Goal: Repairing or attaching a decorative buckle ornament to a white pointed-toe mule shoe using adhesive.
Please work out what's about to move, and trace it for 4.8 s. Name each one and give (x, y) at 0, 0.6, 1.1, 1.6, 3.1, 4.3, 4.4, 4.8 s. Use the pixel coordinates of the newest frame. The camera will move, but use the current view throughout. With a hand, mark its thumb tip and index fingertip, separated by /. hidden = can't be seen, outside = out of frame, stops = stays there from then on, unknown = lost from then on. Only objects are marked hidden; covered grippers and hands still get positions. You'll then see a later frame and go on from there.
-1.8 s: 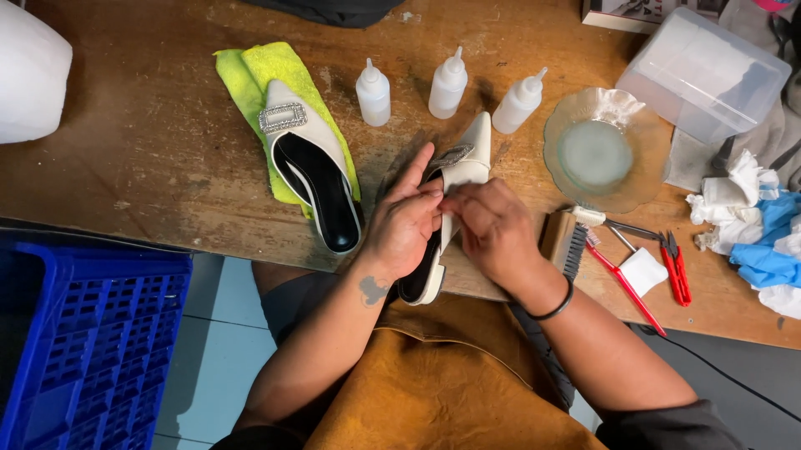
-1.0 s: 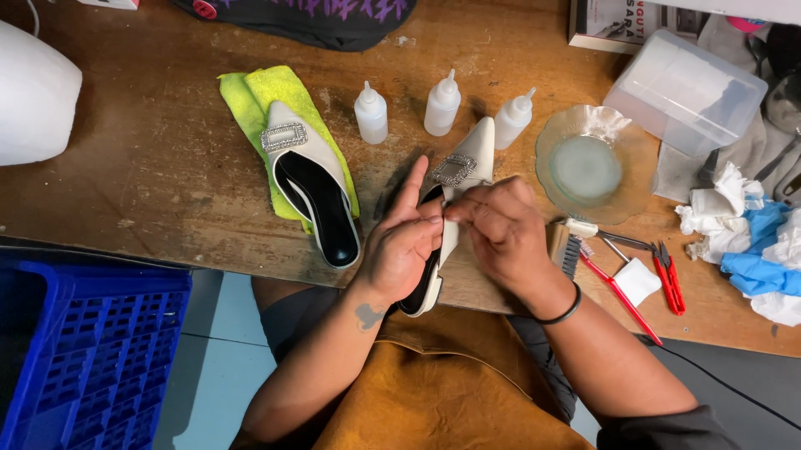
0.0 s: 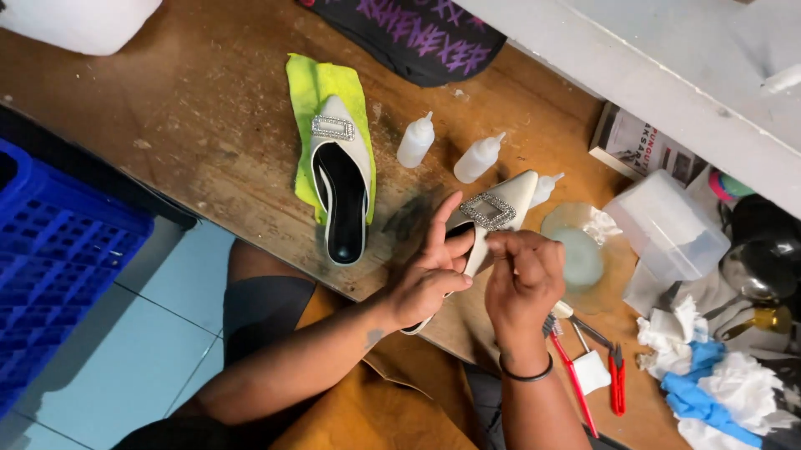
white pointed mule with rhinestone buckle: (473, 247) (472, 243) (455, 249) (446, 244) (444, 241) (449, 238) stops
small wad of white tissue: hidden hidden (494, 238) (469, 249) (498, 237) (425, 270) stops
left hand: (467, 278)/(455, 197) (464, 284)/(452, 197) (440, 246)/(432, 187) (435, 243)/(431, 190) (437, 238)/(425, 187) (437, 239)/(437, 190) (438, 244)/(438, 193) (435, 241)/(446, 208)
right hand: (496, 232)/(494, 247) (493, 240)/(493, 243) (498, 238)/(499, 240) (468, 248)/(470, 252) (505, 243)/(501, 244) (424, 273)/(428, 274) (430, 273)/(431, 269) (418, 298)/(415, 298)

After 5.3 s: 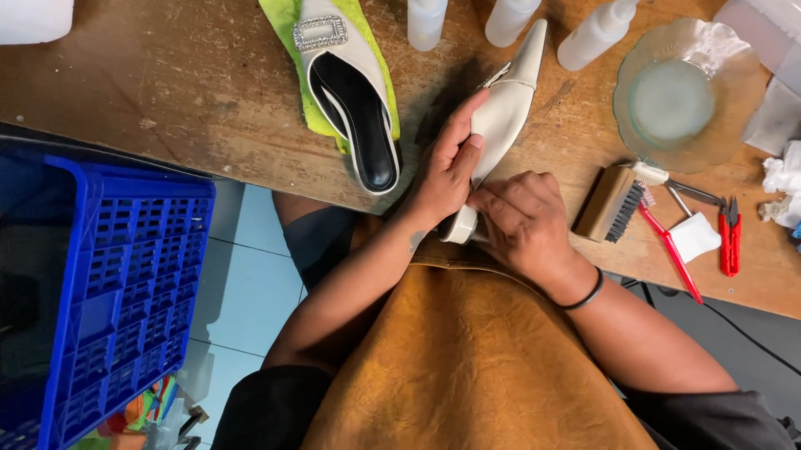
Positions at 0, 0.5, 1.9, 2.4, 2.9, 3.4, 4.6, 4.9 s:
white pointed mule with rhinestone buckle: (496, 131) (497, 133) (498, 178) (522, 202) (561, 204) (581, 195) (443, 225) (440, 220)
small wad of white tissue: (474, 190) (474, 194) hidden (541, 189) (584, 175) (631, 163) hidden hidden
left hand: (477, 137)/(484, 90) (480, 140)/(483, 94) (486, 258)/(481, 208) (542, 261)/(529, 186) (590, 261)/(567, 185) (566, 204)/(602, 145) (496, 193)/(489, 153) (481, 200)/(484, 164)
right hand: (476, 201)/(472, 197) (478, 196)/(480, 195) (513, 252)/(495, 261) (557, 185)/(548, 186) (607, 169)/(597, 167) (652, 163)/(644, 161) (514, 138)/(513, 136) (480, 164)/(481, 163)

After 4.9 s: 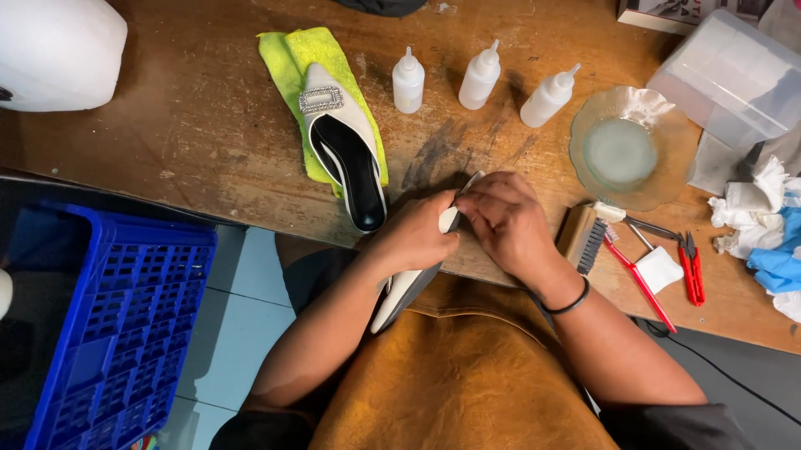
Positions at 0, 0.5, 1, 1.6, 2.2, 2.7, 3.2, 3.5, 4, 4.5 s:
white pointed mule with rhinestone buckle: (423, 254) (423, 255) (434, 242) (425, 250) (384, 238) (414, 222) (413, 226) (415, 218) (430, 214) (430, 214)
small translucent squeeze bottle: (408, 82) (408, 82) (408, 82) (403, 83) (378, 85) (408, 83) (415, 85) stops
small wad of white tissue: hidden hidden (494, 171) hidden hidden hidden hidden (468, 144) (453, 184) (439, 208)
left hand: (458, 234)/(461, 205) (460, 233)/(462, 197) (460, 236)/(447, 202) (441, 241)/(426, 225) (402, 220)/(391, 205) (438, 219)/(422, 185) (413, 202)/(421, 194) (410, 194)/(423, 190) (426, 188)/(439, 184) (431, 189)/(442, 182)
right hand: (455, 202)/(457, 202) (467, 198)/(460, 194) (505, 164)/(498, 159) (400, 50)/(402, 58) (418, 36)/(418, 36) (423, 35)/(427, 37) (421, 54)/(419, 56) (476, 145)/(474, 136) (461, 185)/(456, 181) (451, 203)/(443, 209)

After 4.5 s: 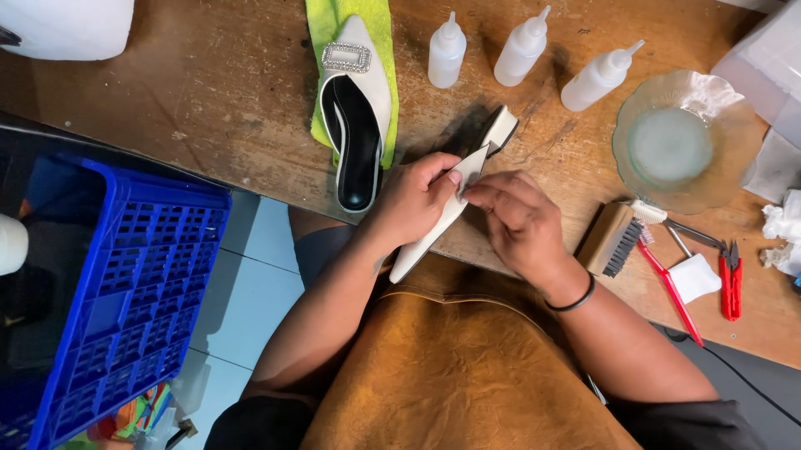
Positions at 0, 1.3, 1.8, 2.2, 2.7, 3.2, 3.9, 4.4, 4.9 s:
white pointed mule with rhinestone buckle: (451, 200) (448, 195) (447, 193) (451, 197) (461, 191) (471, 191) (465, 183) (466, 182) (483, 173)
small wad of white tissue: (462, 195) (479, 147) (479, 138) (469, 189) (448, 248) (442, 268) (436, 271) (473, 233) (476, 264)
left hand: (454, 173)/(466, 165) (447, 169)/(457, 164) (445, 170)/(457, 164) (452, 167)/(463, 162) (467, 143)/(473, 139) (475, 144)/(483, 141) (465, 133)/(473, 130) (470, 132)/(475, 135) (513, 187)/(505, 172)
right hand: (475, 191)/(465, 196) (495, 166)/(478, 155) (497, 173)/(482, 143) (486, 216)/(467, 194) (455, 271)/(440, 259) (454, 297)/(434, 281) (456, 297)/(432, 282) (478, 248)/(473, 235) (485, 270)/(479, 261)

